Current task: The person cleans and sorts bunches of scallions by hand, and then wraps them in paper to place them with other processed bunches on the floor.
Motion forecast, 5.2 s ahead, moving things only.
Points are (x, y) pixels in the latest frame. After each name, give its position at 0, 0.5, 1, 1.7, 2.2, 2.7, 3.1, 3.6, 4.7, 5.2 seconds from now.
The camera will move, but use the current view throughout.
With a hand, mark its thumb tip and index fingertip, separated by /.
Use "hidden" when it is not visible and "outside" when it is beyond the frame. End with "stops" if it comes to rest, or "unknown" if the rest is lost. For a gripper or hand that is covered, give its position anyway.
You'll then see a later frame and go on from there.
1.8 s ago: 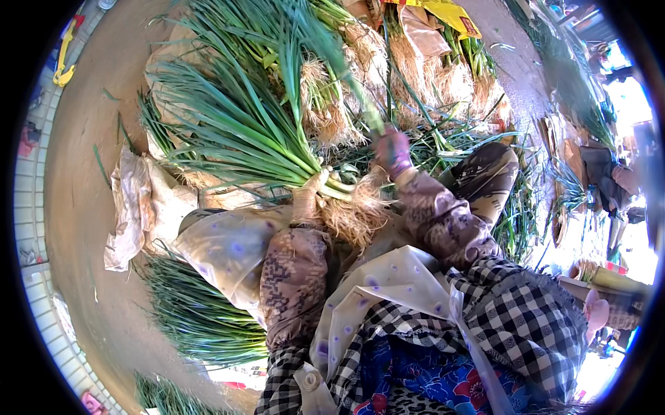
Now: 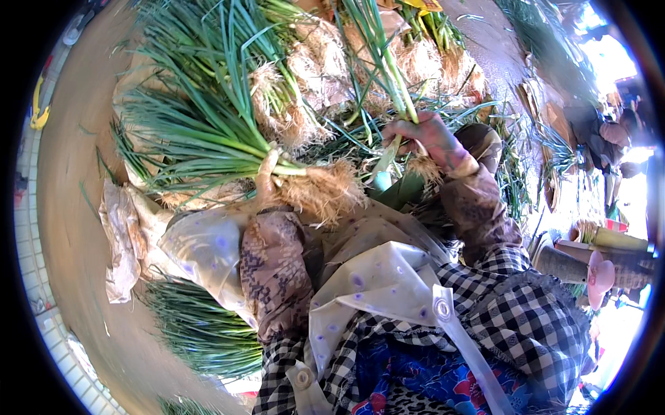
large bunch of scallions: (247, 158) (237, 173) (210, 181) (232, 160) (220, 185) (228, 182) (225, 187) (233, 189) (236, 181) (221, 180)
few scallion stalks: (395, 83) (250, 129) hidden hidden hidden hidden hidden hidden hidden hidden
slender scallion stalk: hidden hidden hidden hidden (257, 96) (255, 124) (237, 133) (255, 114) (278, 118) (261, 109)
left hand: (274, 153)/(277, 144) (274, 176)/(276, 172) (235, 170)/(237, 156) (254, 171)/(263, 143) (247, 181)/(252, 169) (259, 184)/(271, 174) (260, 187)/(270, 177) (278, 188)/(281, 182) (273, 185)/(279, 186) (238, 197)/(250, 187)
right hand: (396, 129)/(390, 125) (303, 155)/(305, 159) (356, 115)/(347, 116) (295, 105)/(303, 97) (284, 136)/(282, 132) (307, 164)/(308, 163) (263, 133)/(267, 134) (255, 137)/(261, 135) (302, 142)/(305, 125) (393, 69)/(398, 62)

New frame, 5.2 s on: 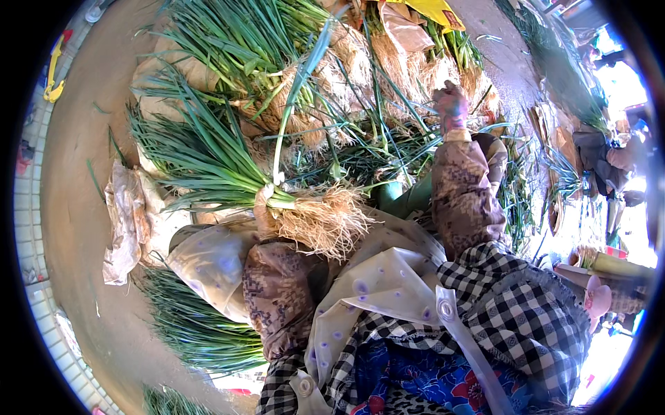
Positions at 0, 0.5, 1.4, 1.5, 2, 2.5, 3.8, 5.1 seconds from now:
large bunch of scallions: (241, 178) (231, 190) (251, 182) (248, 184) (221, 202) (233, 195) (239, 191) (252, 189)
slender scallion stalk: (287, 114) (279, 127) (247, 133) (246, 139) hidden hidden hidden hidden
pair of thick scallions: hidden hidden hidden hidden hidden hidden (281, 77) (292, 120)
left hand: (256, 196)/(268, 188) (254, 201)/(266, 193) (288, 186)/(296, 185) (288, 184)/(297, 182) (235, 223)/(243, 196) (255, 199)/(262, 185) (267, 194)/(273, 179) (280, 186)/(289, 183)
right hand: (413, 90)/(418, 82) (329, 117)/(317, 120) (268, 162)/(276, 156) (270, 165)/(277, 159) (359, 122)/(362, 118) (313, 131)/(314, 134) (315, 104)/(307, 105) (374, 154)/(376, 149)

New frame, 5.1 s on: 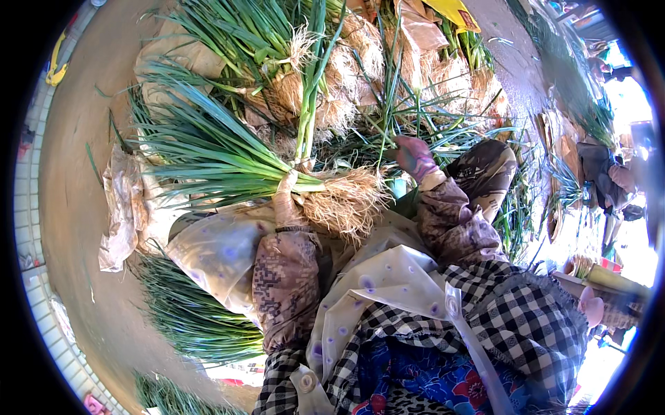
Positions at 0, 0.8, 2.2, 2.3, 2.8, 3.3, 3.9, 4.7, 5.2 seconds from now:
pair of thick scallions: (310, 104) (313, 93) (315, 97) (314, 96) (313, 106) (310, 100) (287, 89) (271, 103) (280, 100)
left hand: (290, 170)/(299, 169) (301, 174)/(304, 176) (289, 178)/(296, 170) (289, 179)/(296, 175) (290, 177)/(299, 180) (281, 182)/(291, 179) (289, 179)/(299, 170) (286, 175)/(296, 170) (289, 179)/(299, 181)
right hand: (390, 148)/(392, 143) (308, 127)/(311, 114) (312, 163)/(304, 152) (306, 165)/(301, 158) (364, 122)/(363, 127) (330, 125)/(319, 125) (278, 115)/(289, 106) (416, 100)/(413, 104) (303, 151)/(295, 142)

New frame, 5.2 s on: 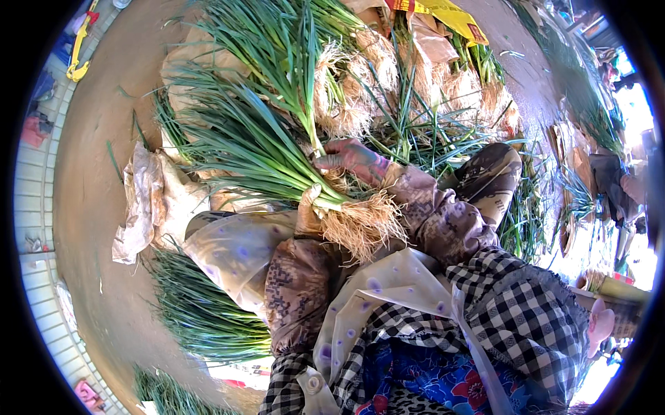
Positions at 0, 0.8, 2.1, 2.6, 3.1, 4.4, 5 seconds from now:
large bunch of scallions: (283, 171) (272, 172) (277, 168) (287, 172) (245, 174) (272, 174) (269, 179)
left hand: (313, 183)/(322, 185) (302, 181)/(312, 173) (331, 194)/(325, 180) (327, 190)/(332, 173) (274, 185)/(285, 170) (298, 186)/(305, 184) (301, 191)/(310, 188)
right hand: (328, 157)/(320, 149) (335, 178)/(332, 173) (282, 150)/(280, 137) (330, 113)/(331, 113) (376, 118)/(376, 113) (314, 159)/(312, 159) (317, 130)/(310, 132)

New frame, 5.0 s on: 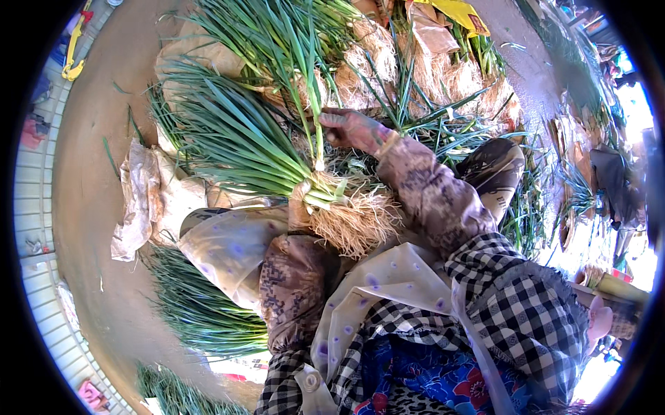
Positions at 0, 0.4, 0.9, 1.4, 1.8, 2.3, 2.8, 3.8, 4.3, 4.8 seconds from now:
large bunch of scallions: (272, 171) (269, 173) (272, 172) (272, 173) (273, 167) (275, 166) (268, 170) (270, 166) (244, 172) (252, 179)
long leafy scallion: (311, 104) (286, 110) (297, 105) (292, 105) (293, 108) (284, 107) (258, 119) hidden hidden hidden
small thin scallion: hidden hidden hidden hidden hidden hidden (351, 89) (438, 90) hidden hidden
left hand: (305, 183)/(314, 179) (304, 183)/(312, 179) (302, 179)/(311, 176) (307, 183)/(316, 179) (302, 179)/(312, 175) (302, 181)/(311, 177) (294, 177)/(307, 158) (282, 178)/(296, 162) (274, 181)/(277, 161) (268, 188)/(284, 180)
right hand: (320, 120)/(313, 122) (305, 121)/(306, 121) (407, 128)/(409, 123) (306, 166)/(310, 154) (327, 178)/(330, 175) (313, 138)/(316, 143) (367, 114)/(364, 116) (432, 91)/(421, 93) (378, 106)/(380, 100) (395, 144)/(394, 142)

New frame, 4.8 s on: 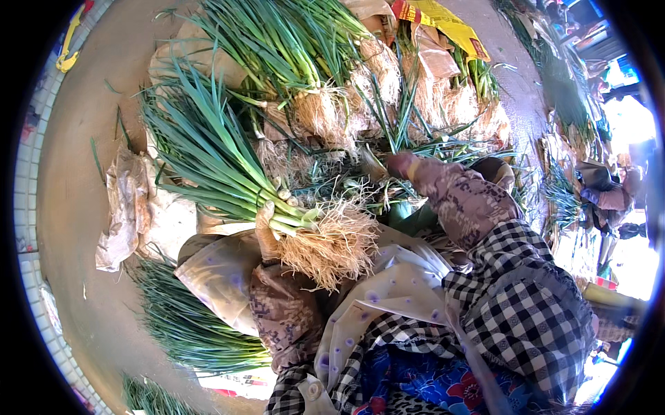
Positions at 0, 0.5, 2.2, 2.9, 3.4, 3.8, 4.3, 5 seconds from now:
large bunch of scallions: (247, 192) (255, 176) (263, 179) (271, 175) (272, 181) (267, 182) (259, 186) (278, 178)
handful of scallions: (291, 62) (291, 62) (291, 62) (325, 55) (324, 117) (315, 113) (294, 117) (323, 108)
left hand: (264, 202)/(280, 195) (286, 192)/(292, 181) (290, 189)/(302, 175) (299, 186)/(312, 171) (300, 190)/(310, 187) (294, 192)/(302, 188) (291, 193)/(306, 188) (305, 185)/(316, 182)
right hand: (387, 163)/(386, 161) (312, 94)/(314, 69) (422, 158)/(422, 150) (362, 110)/(356, 105) (334, 199)/(343, 199) (326, 134)/(322, 129) (369, 96)/(379, 77) (415, 177)/(415, 174)

